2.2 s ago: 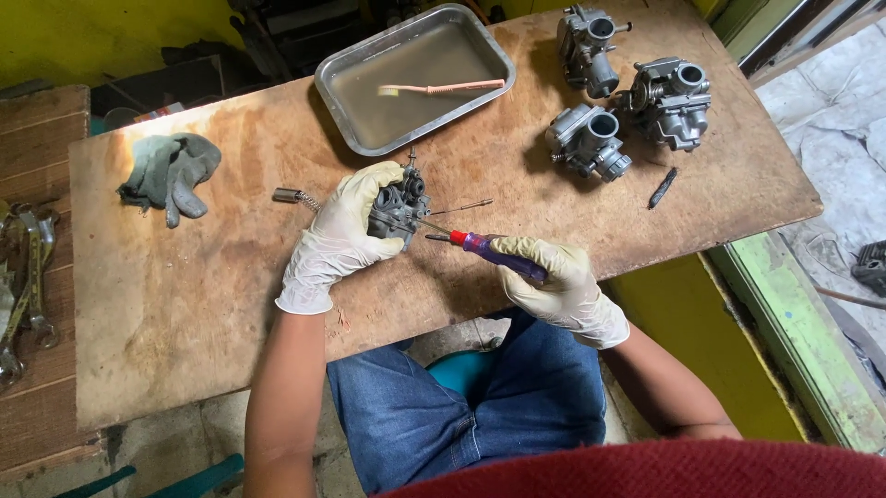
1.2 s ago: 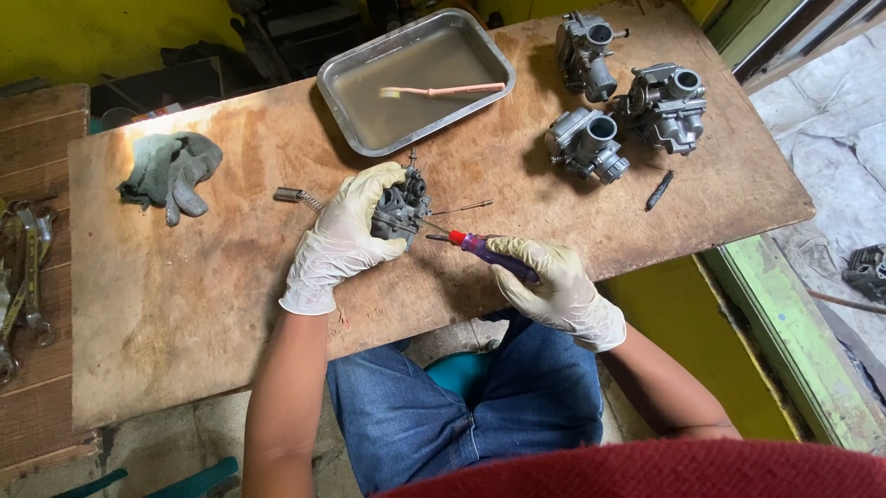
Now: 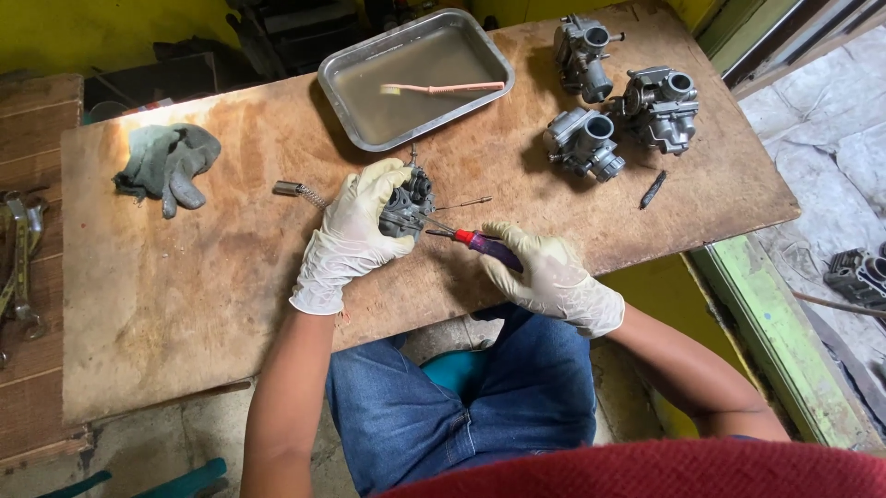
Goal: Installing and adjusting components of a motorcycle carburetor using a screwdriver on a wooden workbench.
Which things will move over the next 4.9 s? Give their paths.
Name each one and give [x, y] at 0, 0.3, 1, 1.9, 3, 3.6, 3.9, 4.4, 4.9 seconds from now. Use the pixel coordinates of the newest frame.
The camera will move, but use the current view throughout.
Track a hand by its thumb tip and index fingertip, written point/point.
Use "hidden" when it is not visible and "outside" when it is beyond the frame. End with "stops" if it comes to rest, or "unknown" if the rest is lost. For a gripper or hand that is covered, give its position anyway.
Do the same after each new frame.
grey metal carburetor: [407, 205] [405, 204] [405, 204] [411, 202] [408, 193] [421, 186] [404, 192] [390, 191] [392, 207]
purple and red screwdriver: [485, 245] [492, 243] [482, 245] [486, 244] [480, 206] [486, 209] [483, 214] [503, 158] [476, 144]
left hand: [408, 243]/[412, 176] [409, 244]/[412, 178] [409, 243]/[414, 174] [412, 243]/[417, 174] [418, 222]/[404, 168] [421, 214]/[419, 164] [406, 212]/[402, 166] [389, 204]/[401, 166] [383, 212]/[404, 179]
right hand: [493, 258]/[488, 237] [503, 257]/[501, 237] [493, 259]/[491, 241] [497, 258]/[496, 242] [494, 199]/[507, 197] [481, 216]/[505, 210] [485, 219]/[499, 213] [514, 180]/[512, 156] [477, 157]/[487, 124]

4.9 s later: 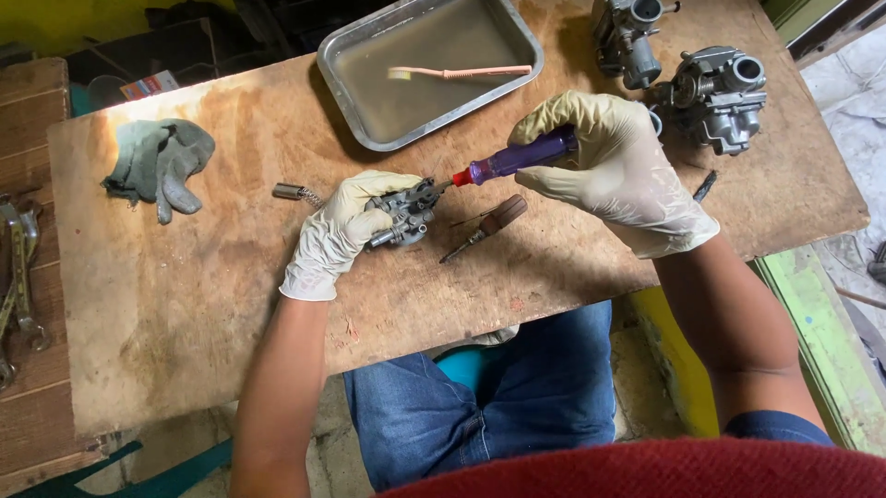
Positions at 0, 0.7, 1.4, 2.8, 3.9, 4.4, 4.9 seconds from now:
grey metal carburetor: [403, 216] [403, 206] [399, 208] [401, 212] [399, 216] [404, 212] [386, 222]
purple and red screwdriver: [501, 163] [466, 81] [424, 122] [460, 142] hidden [395, 183] [413, 192]
left hand: [392, 222]/[416, 184] [399, 200]/[420, 175] [394, 205]/[417, 200] [401, 218]/[434, 187] [402, 209]/[430, 183] [396, 208]/[419, 196] [374, 199]/[395, 216]
right hand: [502, 178]/[516, 139] [485, 10]/[451, 23] [427, 78]/[397, 118] [406, 89]/[437, 164] [433, 182]/[446, 212] [382, 141]/[375, 175] [442, 104]/[422, 128]

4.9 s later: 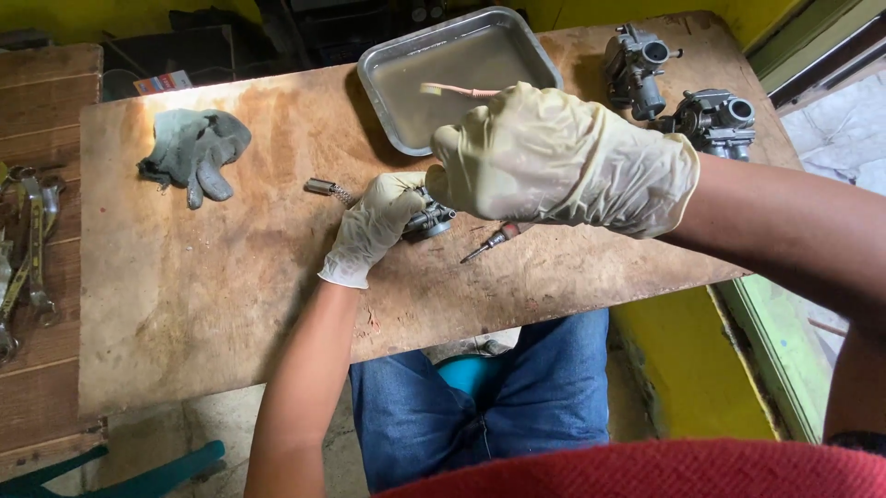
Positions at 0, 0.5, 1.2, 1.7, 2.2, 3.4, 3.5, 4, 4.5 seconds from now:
purple and red screwdriver: [457, 190] [457, 201] [455, 205] [459, 202] [467, 197] [463, 207] stops
left hand: [426, 191]/[431, 213] [420, 213]/[456, 207] [421, 210]/[448, 212] [432, 222]/[460, 205] [435, 222]/[459, 208] [435, 208]/[457, 210] [441, 220]/[462, 212] [439, 217]/[459, 210] [438, 220]/[458, 200]
right hand: [482, 117]/[463, 136] [493, 71]/[535, 81] [495, 204]/[508, 201] [469, 202]/[509, 179] [463, 228]/[485, 186] [536, 226]/[549, 217] [510, 256]/[520, 247] [479, 240]/[494, 197] [497, 229]/[516, 219]

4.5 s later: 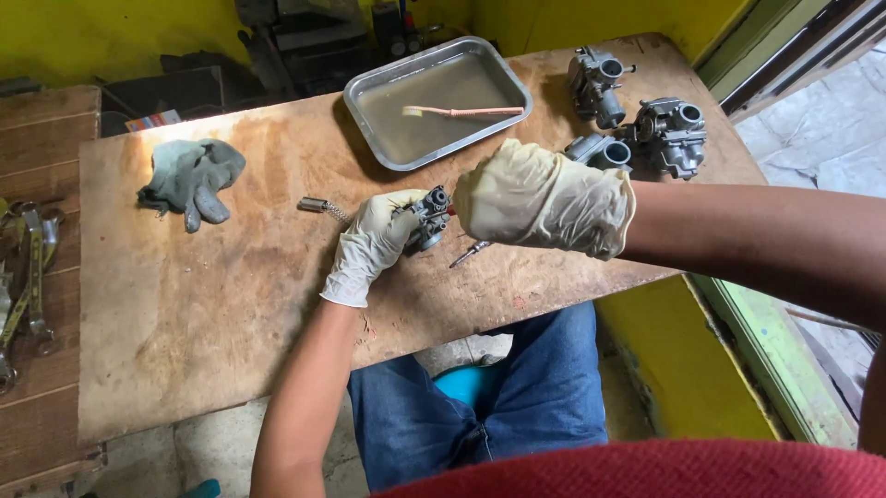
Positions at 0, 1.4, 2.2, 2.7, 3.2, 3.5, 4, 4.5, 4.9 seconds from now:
purple and red screwdriver: [453, 210] [461, 213] hidden hidden [463, 217] [467, 208] [475, 192] [522, 197] [514, 198]
right hand: [483, 229]/[500, 219] [469, 239]/[491, 212] [473, 235]/[481, 218] [466, 220]/[477, 213] [468, 234]/[478, 221] [447, 242]/[471, 231] [475, 217]/[503, 199] [521, 210]/[532, 198] [517, 207]/[527, 200]

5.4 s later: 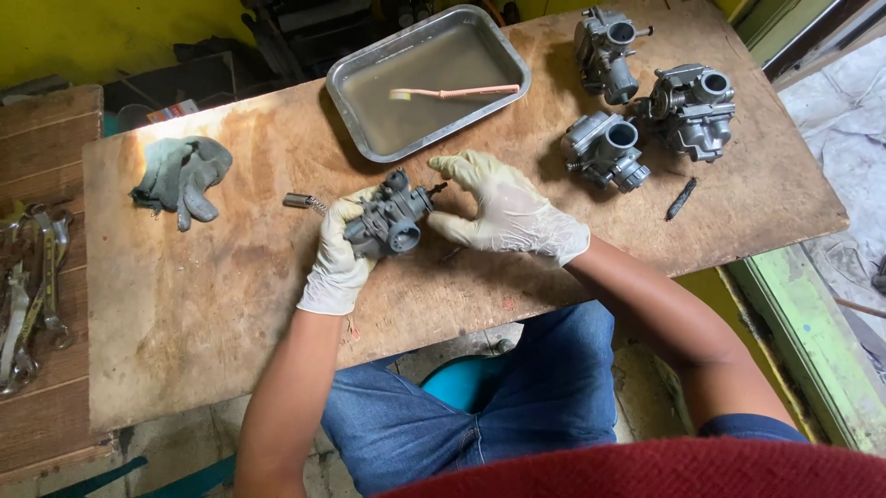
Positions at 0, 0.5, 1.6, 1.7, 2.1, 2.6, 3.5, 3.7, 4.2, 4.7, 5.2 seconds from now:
grey metal carburetor: [389, 217] [396, 228] [380, 209] [381, 210] [389, 222] [389, 219] [390, 206] [389, 207] [382, 202] stops
purple and red screwdriver: [496, 183] [482, 167] stops
left hand: [373, 208]/[388, 188] [401, 233]/[399, 192] [397, 214]/[398, 181] [395, 213]/[397, 181] [392, 208]/[394, 181] [385, 203]/[390, 181] [370, 200]/[381, 182] [366, 201]/[377, 183] [352, 195]/[360, 182] [342, 198]/[353, 195] [347, 196]/[376, 184]
right hand: [438, 217]/[431, 161] [422, 250]/[405, 177] [411, 246]/[392, 169] [412, 247]/[394, 175] [414, 244]/[400, 195] [418, 240]/[404, 189] [418, 237]/[403, 225] [429, 226]/[407, 220] [421, 226]/[407, 217] [421, 256]/[419, 248] [423, 224]/[424, 220]

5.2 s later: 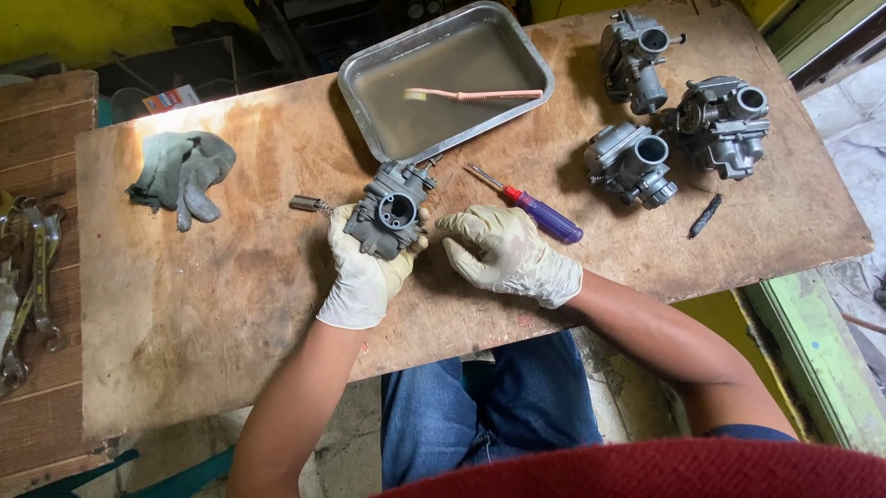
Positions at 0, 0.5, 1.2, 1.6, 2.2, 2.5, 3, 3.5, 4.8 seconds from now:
grey metal carburetor: [388, 210] [387, 207] [369, 202] [365, 199] [367, 199] [366, 199] [365, 199] [369, 199] [393, 208]
brown-handled screwdriver: [493, 247] [493, 247] [493, 247] [493, 247] [493, 247] [493, 247] [497, 263] [469, 243] [462, 250]
left hand: [358, 203]/[389, 191] [358, 202]/[394, 187] [339, 198]/[368, 183] [333, 199]/[349, 190] [341, 200]/[354, 193] [339, 200]/[352, 194] [338, 202]/[352, 194] [346, 202]/[356, 195] [390, 210]/[389, 193]
right hand: [442, 241]/[444, 236] [444, 244]/[443, 234] [493, 198]/[502, 178] [505, 207]/[519, 189] [500, 207]/[512, 187] [507, 193]/[512, 187] [493, 239]/[500, 219] [471, 253]/[478, 238] [457, 257]/[464, 246]

